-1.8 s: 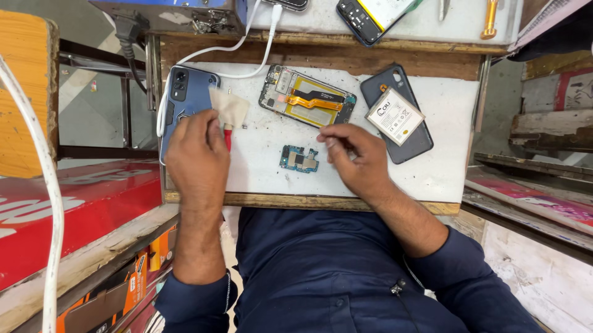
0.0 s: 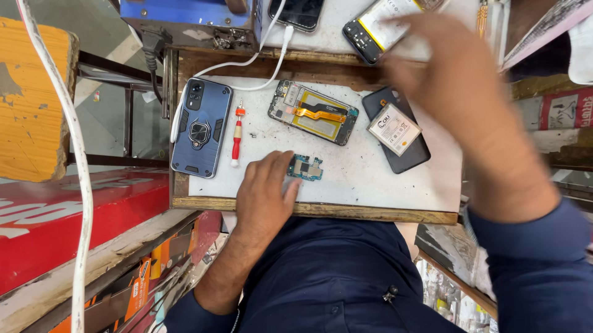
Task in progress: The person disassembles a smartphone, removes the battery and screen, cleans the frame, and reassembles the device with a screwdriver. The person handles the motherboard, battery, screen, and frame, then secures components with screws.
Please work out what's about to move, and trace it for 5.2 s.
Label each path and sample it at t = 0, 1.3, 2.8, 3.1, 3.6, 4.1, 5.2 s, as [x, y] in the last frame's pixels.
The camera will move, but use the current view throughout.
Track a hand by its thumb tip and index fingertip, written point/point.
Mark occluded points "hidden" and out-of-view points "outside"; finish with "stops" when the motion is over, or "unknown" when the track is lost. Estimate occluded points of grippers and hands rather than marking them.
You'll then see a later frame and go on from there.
opened smartphone frame with flex cables: [313, 113] [323, 143] [321, 152] stops
small teal motherboard: [305, 167] [288, 149] [322, 118] [323, 123] stops
left hand: [297, 180]/[288, 151] [281, 160]/[282, 141] [302, 112]/[305, 108] [308, 113]/[310, 109] [304, 116]/[306, 102] [303, 126]/[306, 109] [311, 158]/[313, 136]

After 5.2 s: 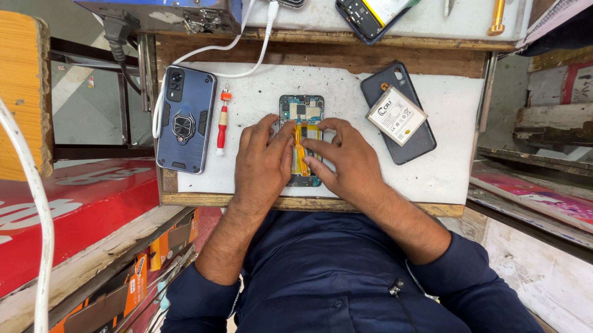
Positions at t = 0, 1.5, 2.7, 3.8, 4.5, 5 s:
white phone battery: [397, 116] [397, 111] [307, 141] [302, 151] stops
left hand: [291, 144]/[291, 121] [313, 180]/[316, 155] [321, 197]/[323, 191] [292, 162]/[285, 139] [293, 155]/[291, 129] [289, 156]/[293, 128]
right hand: [308, 162]/[306, 142] [364, 132]/[366, 109] [318, 134]/[325, 128] [315, 148]/[317, 131] [307, 165]/[302, 150] [305, 165]/[303, 151]

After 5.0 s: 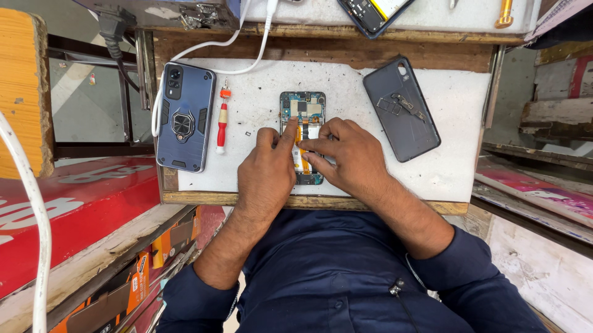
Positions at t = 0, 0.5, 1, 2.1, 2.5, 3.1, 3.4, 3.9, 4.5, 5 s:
opened smartphone frame with flex cables: [302, 137] [302, 137] [304, 137] [304, 137] [304, 133] [297, 117] stops
small teal motherboard: [303, 105] [303, 105] [303, 105] [303, 105] [307, 104] [323, 101] stops
white phone battery: [303, 146] [302, 148] [304, 149] [308, 148] [302, 140] [290, 121] stops
left hand: [289, 151]/[292, 121] [288, 144]/[294, 118] [296, 147]/[306, 119] [291, 144]/[304, 118] [325, 173]/[313, 131] [310, 159]/[310, 129] [314, 158]/[318, 127] [318, 156]/[321, 126] [311, 155]/[320, 126] [309, 148]/[319, 127]
right hand: [306, 160]/[303, 145] [312, 150]/[309, 140] [313, 150]/[311, 136] [338, 129]/[328, 118] [357, 121]/[352, 108] [338, 129]/[329, 118] [336, 139]/[329, 122] [337, 143]/[330, 126] [332, 145]/[329, 128] [337, 142]/[332, 127]

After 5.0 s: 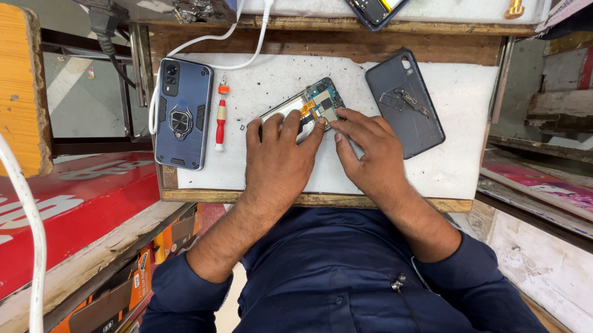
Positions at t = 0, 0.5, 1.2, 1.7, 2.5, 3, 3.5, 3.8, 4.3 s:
opened smartphone frame with flex cables: [298, 115] [302, 117] [311, 117] [322, 119] [320, 120] [319, 120] [321, 119] [321, 118] [324, 131]
small teal motherboard: [324, 98] [324, 100] [301, 88] [299, 104] [298, 105] [298, 105] [300, 103] [298, 103] [301, 129]
white phone battery: [290, 115] [295, 122] [315, 128] [328, 121] [323, 119] [323, 128] [324, 124] [326, 124] [331, 138]
left hand: [309, 144]/[319, 123] [305, 147]/[289, 101] [287, 153]/[283, 118] [281, 137]/[282, 110] [294, 130]/[285, 108] [294, 130]/[284, 106] [294, 129]/[285, 105] [289, 131]/[284, 104] [287, 142]/[295, 117]
right hand: [338, 138]/[333, 123] [345, 133]/[339, 124] [312, 168]/[313, 121] [333, 159]/[316, 120] [309, 150]/[302, 120] [319, 141]/[314, 110] [322, 139]/[317, 119] [316, 146]/[317, 116] [324, 153]/[316, 124]

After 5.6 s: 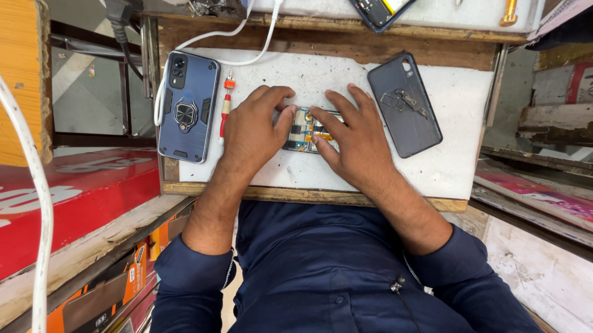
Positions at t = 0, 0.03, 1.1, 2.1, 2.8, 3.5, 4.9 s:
left hand: [294, 111]/[291, 96] [295, 110]/[292, 96] [299, 110]/[299, 103] [307, 112]/[298, 100] [305, 116]/[296, 102] [311, 114]/[302, 98] [299, 108]/[299, 97]

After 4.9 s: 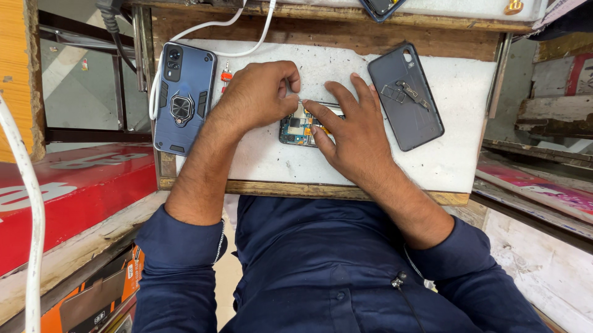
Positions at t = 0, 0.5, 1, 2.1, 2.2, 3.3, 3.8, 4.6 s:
small teal motherboard: [296, 124] [295, 125] [295, 123] [296, 125] [296, 124] [297, 112] [297, 114] [297, 118]
left hand: [295, 101]/[295, 89] [300, 100]/[298, 91] [300, 101]/[297, 91] [300, 100]/[296, 93] [298, 98]/[295, 89] [309, 128]/[305, 116] [307, 123]/[303, 117] [282, 137]/[266, 102]
right hand: [313, 131]/[303, 102] [313, 131]/[304, 103] [314, 130]/[306, 100] [332, 123]/[322, 98] [342, 118]/[330, 97] [405, 94]/[406, 77] [394, 99]/[393, 88] [311, 148]/[319, 107]

